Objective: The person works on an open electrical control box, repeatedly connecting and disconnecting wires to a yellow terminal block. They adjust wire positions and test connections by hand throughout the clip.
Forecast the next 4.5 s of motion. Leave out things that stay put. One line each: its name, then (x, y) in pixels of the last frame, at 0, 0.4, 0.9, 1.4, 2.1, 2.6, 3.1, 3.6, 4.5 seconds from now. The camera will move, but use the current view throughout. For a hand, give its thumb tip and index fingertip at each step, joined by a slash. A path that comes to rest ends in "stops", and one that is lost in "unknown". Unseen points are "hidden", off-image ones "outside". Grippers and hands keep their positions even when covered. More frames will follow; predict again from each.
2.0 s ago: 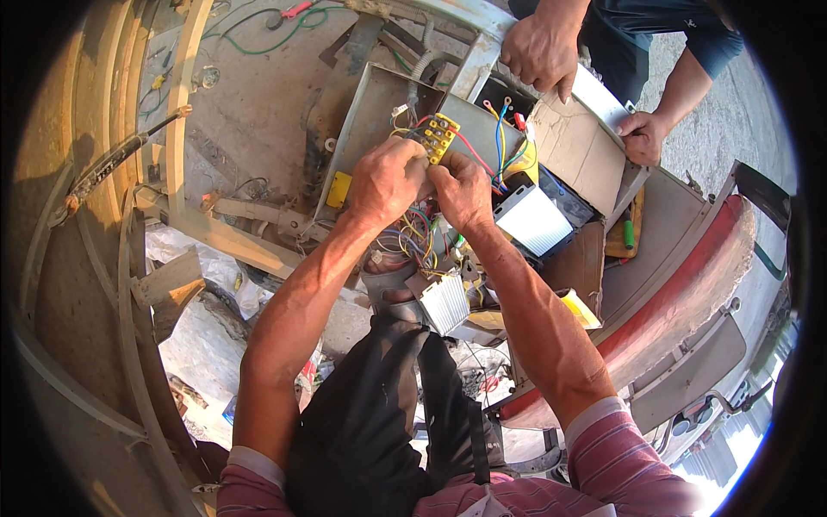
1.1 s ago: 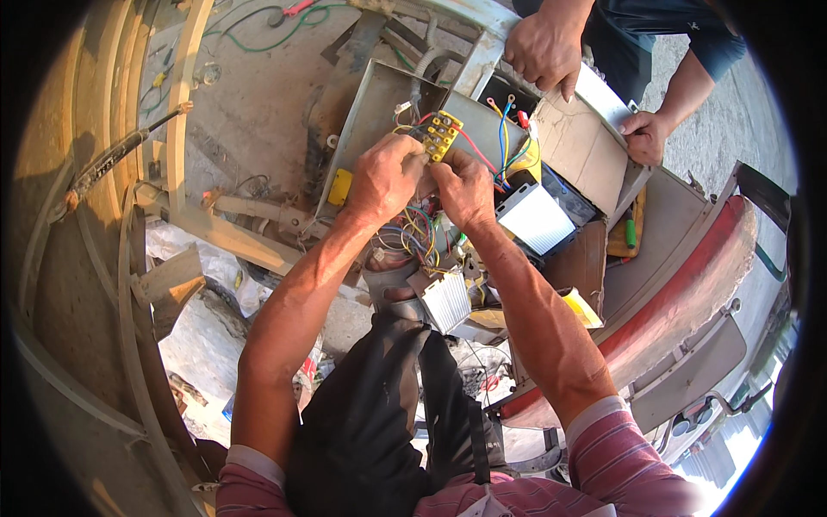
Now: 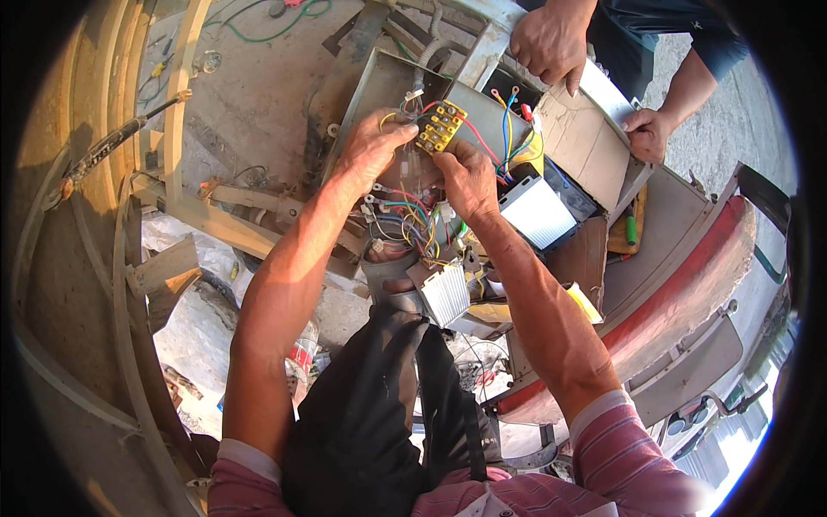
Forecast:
yellow wire with ring terminal: (508, 119) (508, 119) (510, 116) (499, 139) (473, 144) (471, 143) (490, 118) (531, 131) (494, 124)
blue wire with ring terminal: (505, 125) (505, 125) (505, 125) (484, 155) (453, 170) (454, 164) (488, 137) (494, 134) (494, 134)
right hand: (439, 153)/(431, 157) (440, 172)/(445, 152) (523, 120)/(522, 109) (498, 143)/(495, 140) (462, 150)/(467, 144) (465, 144)/(469, 138) (489, 131)/(491, 122) (522, 129)/(518, 126) (477, 184)/(473, 168)

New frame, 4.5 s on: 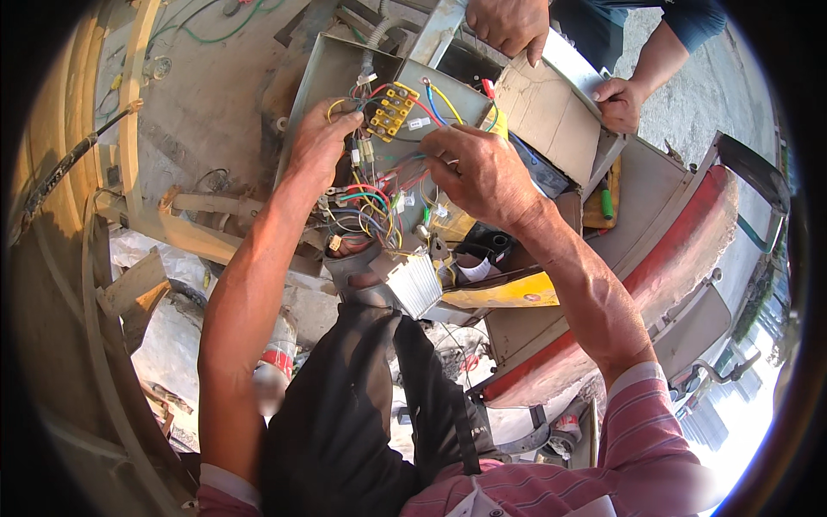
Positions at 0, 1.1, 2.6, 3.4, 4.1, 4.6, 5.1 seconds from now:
yellow wire with ring terminal: (447, 103) (447, 103) hidden (406, 91) (412, 90) stops
left hand: (358, 114)/(357, 104) (359, 114)/(360, 107) (367, 118)/(360, 107) (369, 111)/(365, 103) (333, 164)/(332, 158) (343, 220)/(342, 202) (326, 186)/(323, 184)
right hand: (436, 166)/(432, 150) (440, 167)/(413, 152) (414, 105)/(428, 85) (408, 103)/(424, 86) (409, 109)/(416, 99) stops

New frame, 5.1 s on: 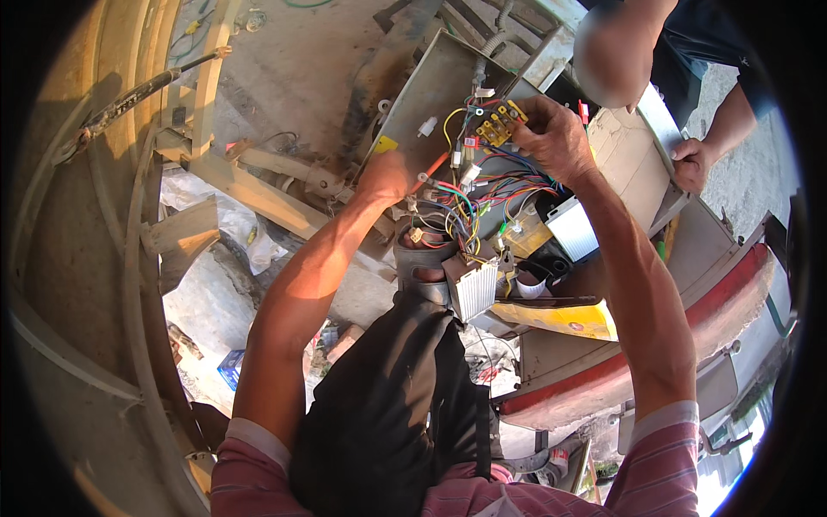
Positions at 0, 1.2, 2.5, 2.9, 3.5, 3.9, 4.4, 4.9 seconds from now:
left hand: (404, 175)/(401, 172) (489, 118)/(488, 113) (492, 125)/(489, 117) (493, 125)/(493, 116) (488, 124)/(487, 115) (490, 126)/(487, 119) (487, 123)/(484, 118) (480, 126)/(477, 120)
right hand: (512, 126)/(512, 115) (506, 130)/(506, 114) (503, 134)/(504, 116) (505, 134)/(503, 117) (503, 136)/(504, 116) (505, 136)/(504, 118) (492, 137)/(498, 119) (491, 138)/(495, 120)

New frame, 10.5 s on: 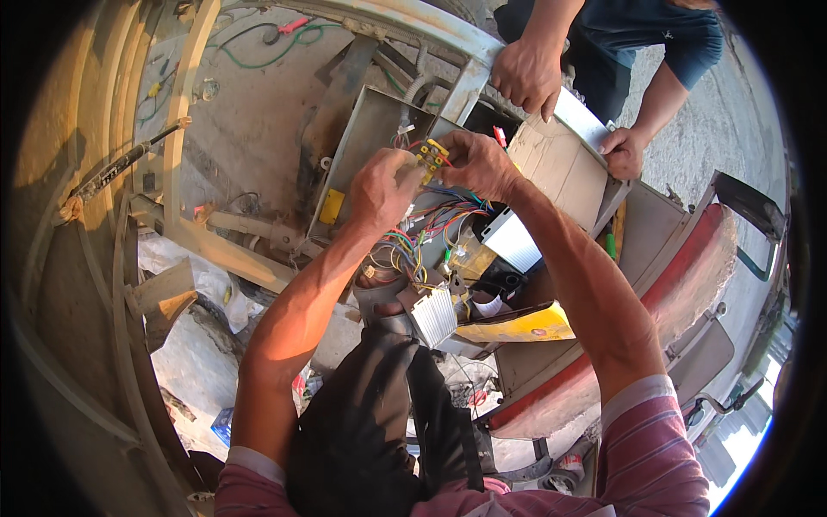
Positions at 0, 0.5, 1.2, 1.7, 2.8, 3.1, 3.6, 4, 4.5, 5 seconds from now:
yellow wire with ring terminal: (438, 146) (438, 146) (439, 146) (467, 146) (467, 146) (467, 146) (467, 146) (467, 146) hidden hidden
blue wire with ring terminal: hidden hidden hidden hidden (458, 147) (466, 158) (452, 179) (448, 185) (431, 184) hidden
left hand: (416, 170)/(410, 163) (413, 166)/(408, 163) (413, 164)/(402, 152) (413, 165)/(404, 152) (410, 162)/(403, 149) (412, 163)/(403, 150) (412, 164)/(406, 153) (429, 187)/(427, 178) (407, 180)/(405, 181) (410, 167)/(406, 169)
right hand: (440, 175)/(437, 157) (441, 175)/(436, 158) (444, 173)/(433, 156) (466, 159)/(456, 136) (458, 165)/(464, 160) (477, 170)/(476, 165) (472, 180)/(462, 177) (466, 183)/(459, 184) (444, 188)/(444, 172) (437, 180)/(443, 172)

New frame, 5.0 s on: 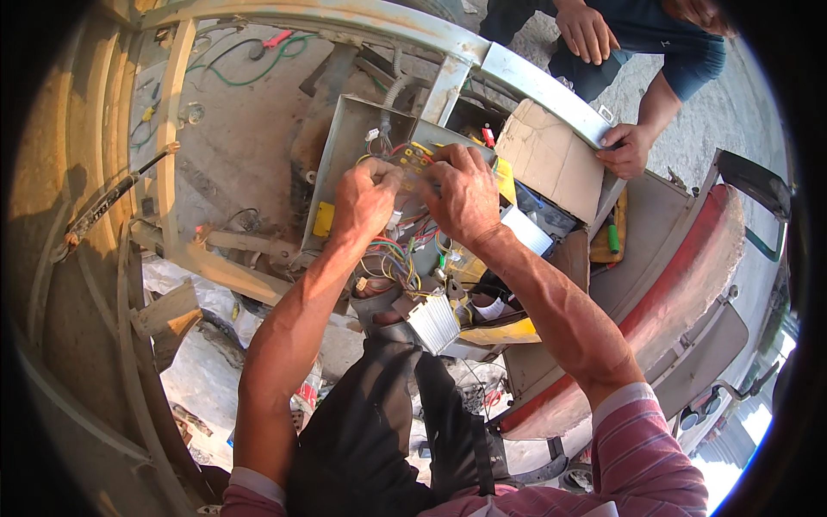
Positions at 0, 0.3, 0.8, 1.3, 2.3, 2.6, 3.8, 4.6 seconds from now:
left hand: (397, 173)/(394, 175) (397, 173)/(393, 175) (401, 170)/(390, 170) (401, 170)/(389, 169) (406, 171)/(392, 173) (405, 172)/(392, 173) (372, 188)/(368, 188) (359, 266)/(361, 257)
right hand: (424, 185)/(430, 176) (425, 183)/(431, 175) (426, 182)/(434, 177) (430, 180)/(435, 153) (428, 176)/(429, 149) stops

